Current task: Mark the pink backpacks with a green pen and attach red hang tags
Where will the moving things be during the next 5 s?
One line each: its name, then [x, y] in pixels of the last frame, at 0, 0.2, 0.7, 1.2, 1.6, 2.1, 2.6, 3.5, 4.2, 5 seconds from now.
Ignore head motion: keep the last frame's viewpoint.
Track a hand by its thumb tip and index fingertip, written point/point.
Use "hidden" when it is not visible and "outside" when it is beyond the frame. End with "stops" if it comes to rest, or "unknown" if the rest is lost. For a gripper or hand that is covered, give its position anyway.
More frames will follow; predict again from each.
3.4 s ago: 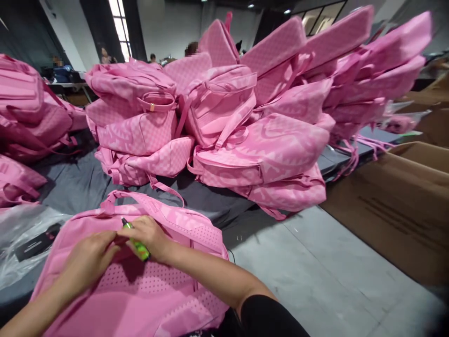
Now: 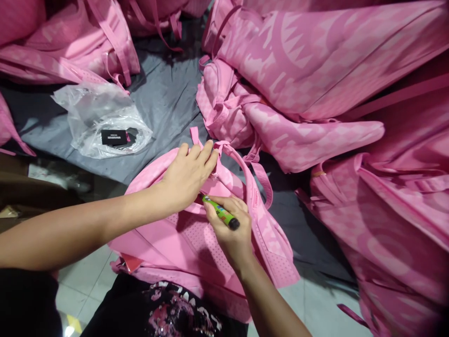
green pen: [221, 213] [221, 211] [221, 212] [208, 222] [210, 221] [194, 211] [197, 211] [192, 205] [188, 205] [175, 117]
pink backpack: [203, 234] [203, 233] [205, 236] [217, 248] [221, 250] [217, 245] [212, 239] [207, 235] [204, 238] [178, 229]
left hand: [198, 173]/[216, 151] [198, 172]/[216, 151] [197, 176]/[214, 151] [172, 195]/[205, 149] [169, 185]/[199, 152] [166, 182]/[183, 141] [163, 178]/[183, 140] [158, 177]/[182, 142] [160, 178]/[181, 140] [137, 189]/[162, 150]
right hand: [207, 204]/[207, 201] [205, 204]/[207, 201] [204, 202]/[204, 201] [197, 217]/[198, 213] [197, 217]/[198, 212] [185, 212]/[183, 200] [187, 206]/[182, 194] [178, 202]/[174, 190] [177, 201]/[174, 190] [178, 120]/[154, 110]

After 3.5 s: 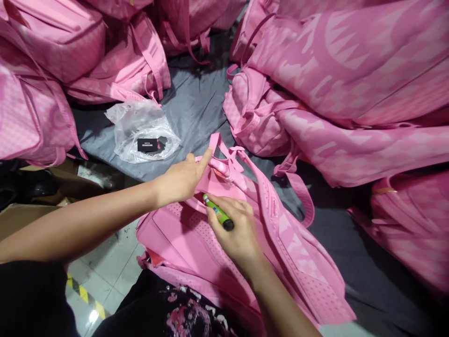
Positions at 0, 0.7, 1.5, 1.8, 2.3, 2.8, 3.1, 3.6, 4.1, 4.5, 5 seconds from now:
green pen: [219, 213] [215, 211] [208, 128] hidden hidden hidden [234, 108] [197, 190] [185, 192] [190, 193] [220, 188]
pink backpack: [235, 245] [232, 248] [205, 234] [192, 194] [193, 202] [192, 214] [201, 228] [204, 243] [209, 235] [204, 233] [202, 235]
clear plastic bag of tags: [143, 133] [143, 133] [143, 133] [156, 123] [201, 109] [200, 113] stops
black hang tag: hidden hidden hidden hidden hidden [208, 134] [211, 117] [185, 191] hidden hidden hidden
left hand: [186, 182]/[210, 149] [187, 183]/[209, 148] [167, 192]/[191, 157] [156, 184]/[178, 150] [155, 185]/[179, 152] [161, 179]/[178, 149] [160, 177]/[177, 148] [163, 179]/[177, 147] [162, 199]/[155, 174] [161, 199]/[152, 173] [162, 199]/[150, 173]
right hand: [205, 207]/[202, 196] [204, 207]/[201, 196] [211, 131]/[189, 122] [178, 141]/[183, 138] [202, 133]/[210, 128] [216, 137]/[213, 137] [213, 112]/[217, 115] [197, 190]/[190, 190] [188, 194]/[184, 196] [191, 194]/[181, 195] [177, 194]/[177, 190]

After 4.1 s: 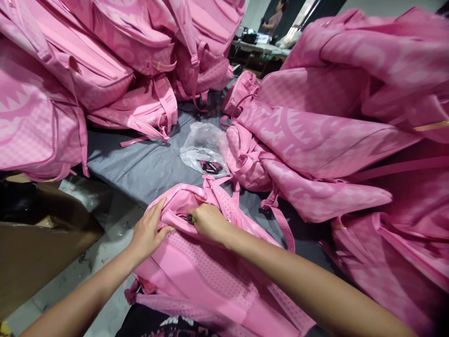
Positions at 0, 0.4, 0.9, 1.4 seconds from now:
green pen: [191, 218] [196, 220] [224, 217] [233, 209]
pink backpack: [214, 262] [210, 260] [208, 262] [207, 247]
right hand: [194, 220]/[189, 222] [197, 221]/[187, 221] [185, 220]/[184, 216] [209, 221]/[208, 224]

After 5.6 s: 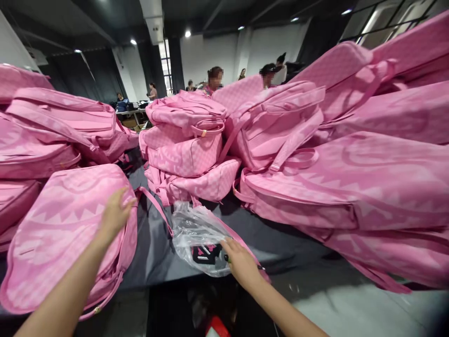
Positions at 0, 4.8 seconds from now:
clear plastic bag of tags: [200, 242] [252, 211]
right hand: [236, 259]/[221, 242] [252, 223]/[256, 223]

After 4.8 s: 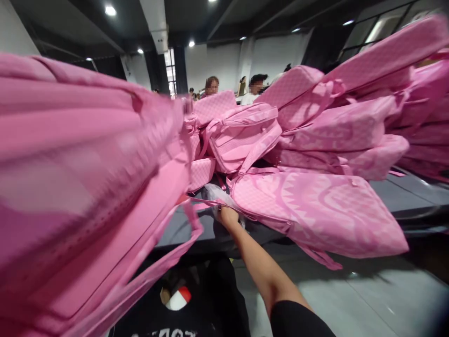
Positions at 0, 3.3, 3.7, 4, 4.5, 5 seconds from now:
green pen: hidden [260, 245] [291, 232] [276, 237] [307, 270] [186, 240]
pink backpack: hidden [174, 202] [174, 202] [174, 202] [174, 202] [148, 252]
pink backpack: [243, 136] [281, 191] [285, 180] [269, 174] [293, 187] [293, 187]
clear plastic bag of tags: [217, 199] [224, 213] stops
right hand: [219, 210]/[222, 210] [268, 216]/[266, 215] [284, 219]/[280, 215] [274, 219]/[275, 210] [312, 241]/[296, 239] [176, 245]/[173, 229]

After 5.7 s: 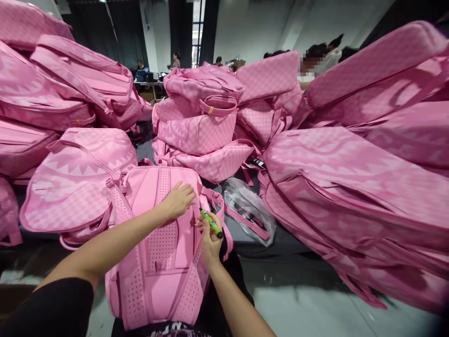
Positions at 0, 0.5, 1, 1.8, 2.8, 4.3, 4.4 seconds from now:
green pen: [212, 224] [203, 228] [212, 225] [216, 216] [212, 211] hidden hidden
pink backpack: [160, 245] [170, 216] [161, 226] [161, 217] [164, 208] [163, 260] [161, 269]
left hand: [191, 204]/[193, 199] [193, 183]/[185, 185] [189, 206]/[187, 199] [193, 210]/[188, 207] [193, 207]/[188, 207] [202, 230]/[178, 212] [186, 236]/[171, 220]
right hand: [204, 222]/[205, 214] [198, 228]/[199, 219] [205, 218]/[206, 217] [205, 210]/[205, 213] [200, 206]/[200, 211] unknown

